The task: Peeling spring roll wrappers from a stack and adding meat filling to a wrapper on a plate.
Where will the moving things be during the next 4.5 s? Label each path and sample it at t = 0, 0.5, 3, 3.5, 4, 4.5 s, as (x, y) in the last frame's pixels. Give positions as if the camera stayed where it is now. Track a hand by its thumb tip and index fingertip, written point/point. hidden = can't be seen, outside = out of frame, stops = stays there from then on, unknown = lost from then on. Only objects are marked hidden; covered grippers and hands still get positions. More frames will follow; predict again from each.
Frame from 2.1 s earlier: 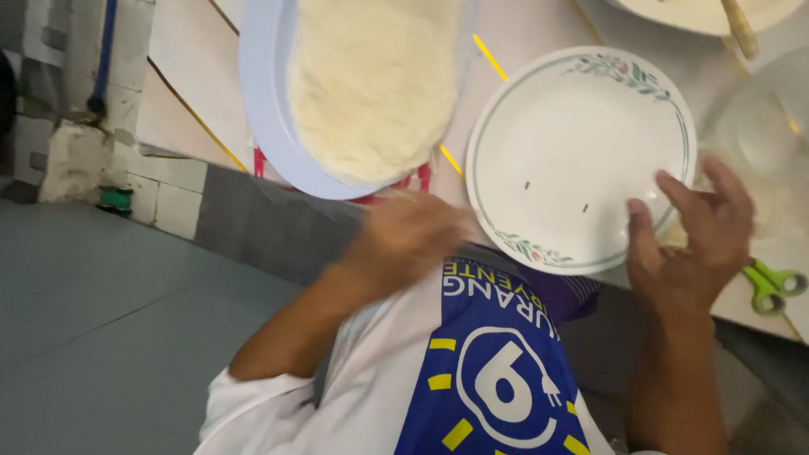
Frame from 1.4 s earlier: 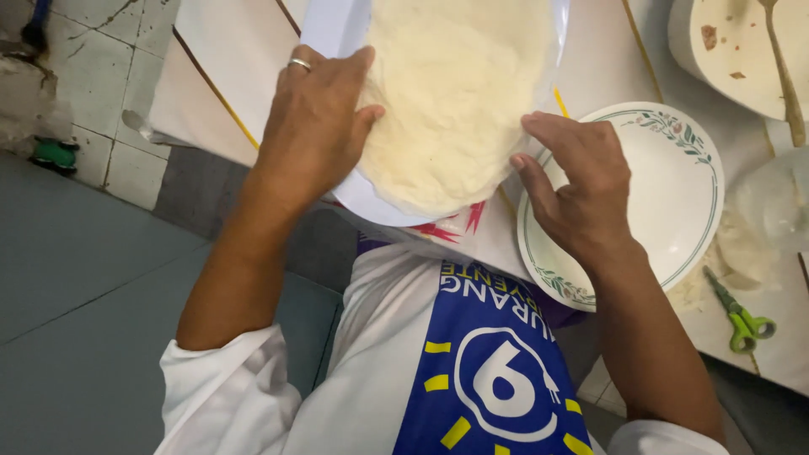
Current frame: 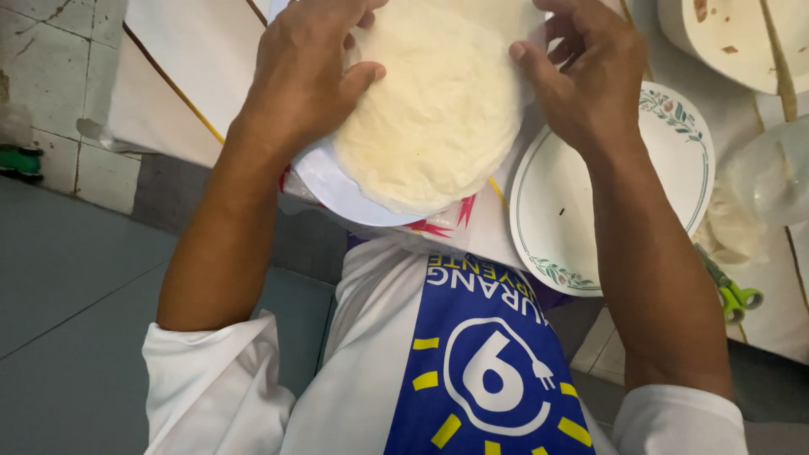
thin translucent spring roll wrapper: (434, 86) (428, 85) (426, 69) (417, 65) (432, 74) (430, 85)
left hand: (378, 74)/(372, 15) (346, 27)/(323, 21) unknown
right hand: (521, 45)/(535, 14) (522, 34)/(531, 10) (444, 25)/outside (428, 3)/(430, 1) (497, 23)/(501, 1) (514, 78)/(523, 54)

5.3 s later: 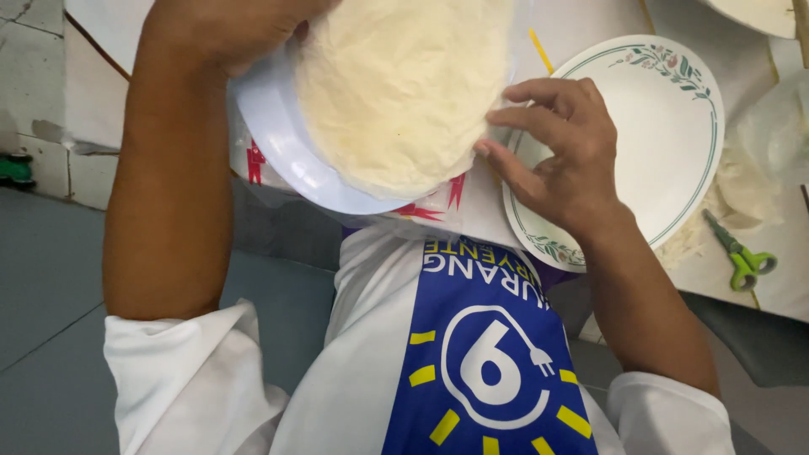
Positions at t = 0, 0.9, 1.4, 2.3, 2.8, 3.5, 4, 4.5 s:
thin translucent spring roll wrapper: (407, 70) (399, 61) (395, 51) (377, 48) (381, 40) (405, 35) (409, 31) (415, 31)
left hand: outside/(311, 29) outside/(306, 38) outside outside outside outside outside outside
right hand: (479, 137)/(492, 119) (435, 142)/(452, 108) (447, 50)/(462, 17) (386, 27)/outside (391, 37)/outside outside outside (513, 38)/outside

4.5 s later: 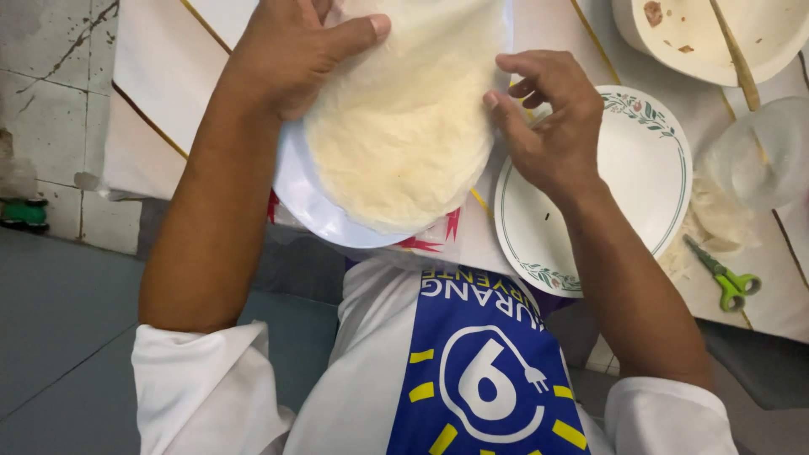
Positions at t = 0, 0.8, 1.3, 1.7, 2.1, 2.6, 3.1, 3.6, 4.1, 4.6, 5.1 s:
thin translucent spring roll wrapper: (411, 91) (398, 96) (391, 99) (399, 112) (400, 128) (406, 128) (401, 129) (393, 134) (392, 139) (391, 137) (384, 140)
left hand: (388, 24)/outside (387, 41)/(404, 28) (370, 20)/(370, 34) (353, 46)/(346, 50) (345, 93)/(331, 77) (344, 111)/(335, 108) (340, 124)/(328, 102) (329, 166)/(323, 97) (337, 168)/(336, 104) (330, 163)/(332, 101) (320, 164)/(312, 102)
right hand: (493, 94)/(499, 63) (413, 105)/(423, 72) (403, 155)/(407, 134) (421, 226)/(425, 200) (415, 208)/(428, 188) (372, 231)/(387, 200) (365, 217)/(372, 203) (384, 199)/(378, 193) (360, 231)/(370, 196) (356, 211)/(360, 194) (374, 200)/(361, 187)

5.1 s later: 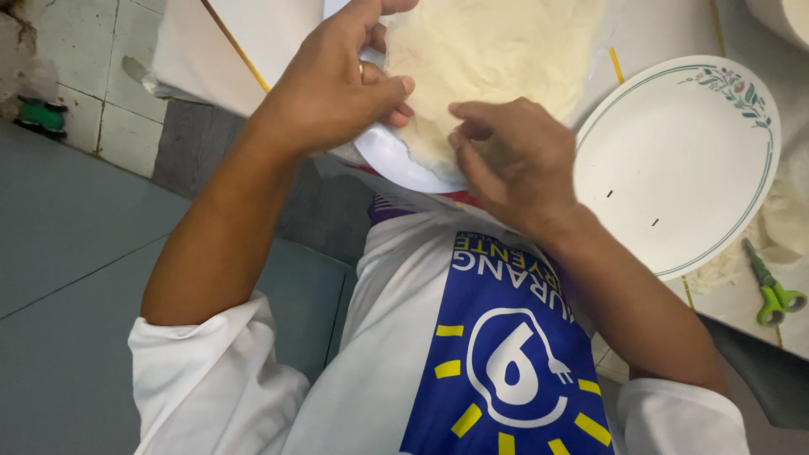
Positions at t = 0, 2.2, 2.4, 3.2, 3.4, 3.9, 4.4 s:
thin translucent spring roll wrapper: (488, 63) (505, 54) (510, 55) (501, 51) (510, 51) (519, 51) (526, 52)
right hand: (458, 133)/(452, 113) (541, 52)/(549, 47) (539, 70)/(549, 73) (482, 52)/(500, 42) (492, 16)/(510, 28) (545, 20)/(548, 32) (560, 26)/(564, 40)

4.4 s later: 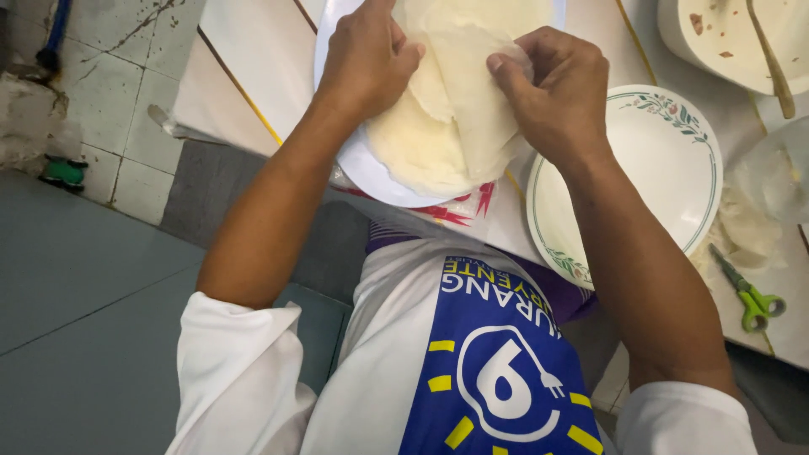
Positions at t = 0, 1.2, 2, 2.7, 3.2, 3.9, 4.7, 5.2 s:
thin translucent spring roll wrapper: (474, 78) (515, 73) (536, 69) (570, 78) (599, 78) (668, 100) (715, 221) (746, 245)
left hand: (418, 47)/(407, 25) (416, 47)/(397, 26) (443, 79)/(427, 59) (442, 79)/(431, 54) (441, 80)/(433, 54) (444, 79)/(437, 52) (720, 191)/(703, 186) (767, 217)/(741, 211)
right hand: (497, 57)/(503, 68) (571, 47)/(569, 57) (596, 25)/(608, 67) (644, 23)/(637, 48) (683, 30)/(680, 57) (769, 41)/(764, 79) (768, 177)/(780, 180) (796, 245)/(806, 240)

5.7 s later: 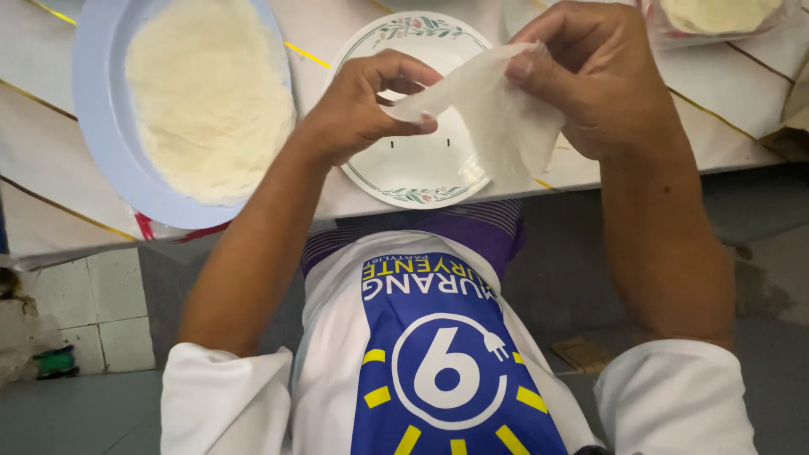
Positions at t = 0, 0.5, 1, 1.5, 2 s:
thin translucent spring roll wrapper: (496, 104) (463, 103) (383, 119) (362, 120) (386, 116)
left hand: (435, 127)/(436, 90) (430, 70)/(419, 70) (431, 79)/(426, 81) (389, 85)/(400, 75) (351, 105)/(371, 68)
right hand: (510, 58)/(513, 57) (510, 112)/(523, 87) (430, 119)/(433, 86) (405, 99)/(399, 86) (416, 82)/(424, 85)

